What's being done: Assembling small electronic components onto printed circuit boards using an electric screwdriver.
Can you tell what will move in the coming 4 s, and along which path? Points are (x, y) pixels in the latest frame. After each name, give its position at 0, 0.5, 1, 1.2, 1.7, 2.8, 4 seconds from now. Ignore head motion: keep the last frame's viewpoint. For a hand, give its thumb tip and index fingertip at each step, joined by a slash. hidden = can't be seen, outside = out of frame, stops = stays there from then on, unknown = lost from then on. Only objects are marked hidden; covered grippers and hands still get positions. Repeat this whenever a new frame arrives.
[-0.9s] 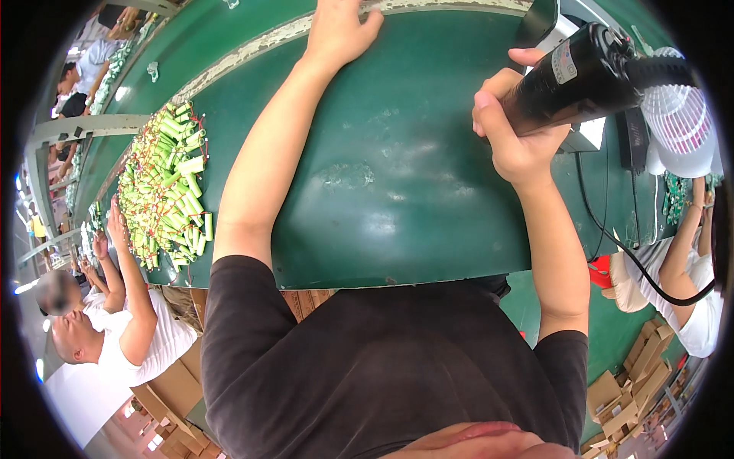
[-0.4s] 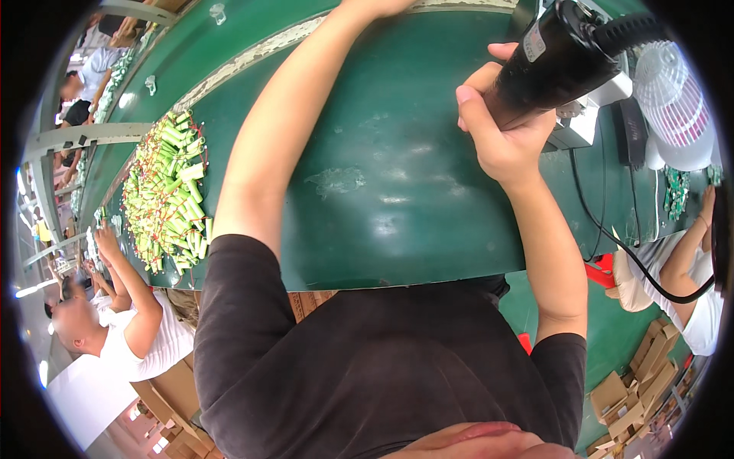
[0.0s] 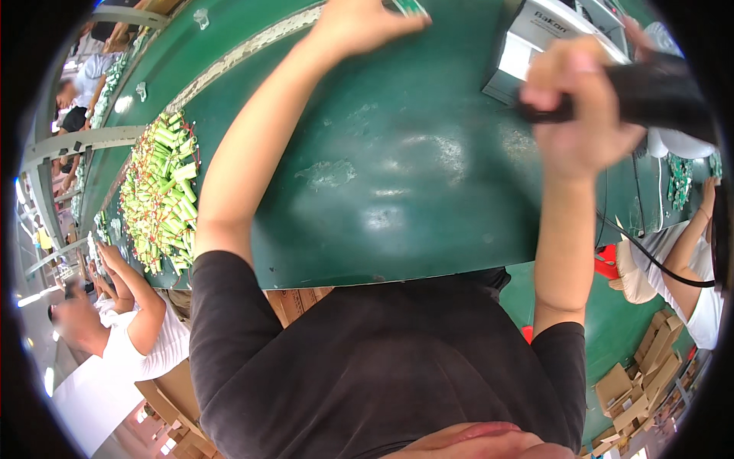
black electric screwdriver: (619, 95) (626, 83) (547, 90) (547, 92) (537, 87) (609, 89) (563, 100)
clear housing with green circuit board: (409, 7) (462, 123) (464, 129) (468, 130) (466, 129) hidden hidden
left hand: (426, 21)/outside (453, 169)/(461, 132) (451, 164)/(456, 140) (455, 166)/(458, 143) (455, 166)/(455, 145) outside (442, 152)/(450, 130)
right hand: (581, 66)/(606, 34) (616, 48)/(601, 44) (520, 75)/(550, 7) (511, 75)/(542, 10) (495, 78)/(524, 11) (546, 69)/(572, 28) (563, 76)/(557, 98)

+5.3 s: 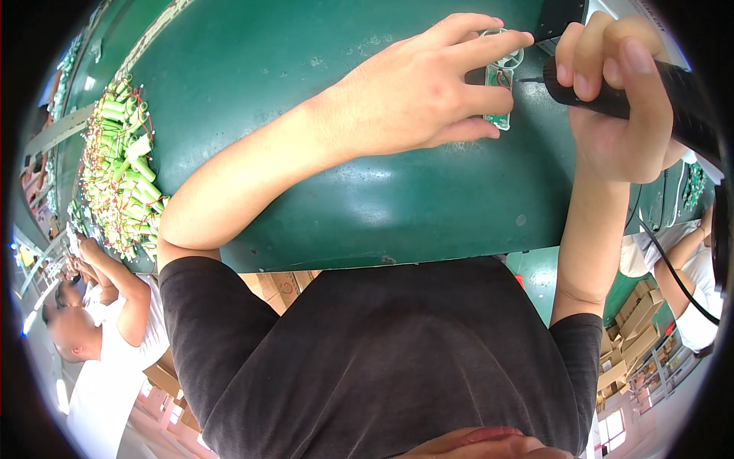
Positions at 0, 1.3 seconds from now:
black electric screwdriver: (642, 98) (657, 69)
right hand: (635, 66)/(624, 85) (535, 36)/outside

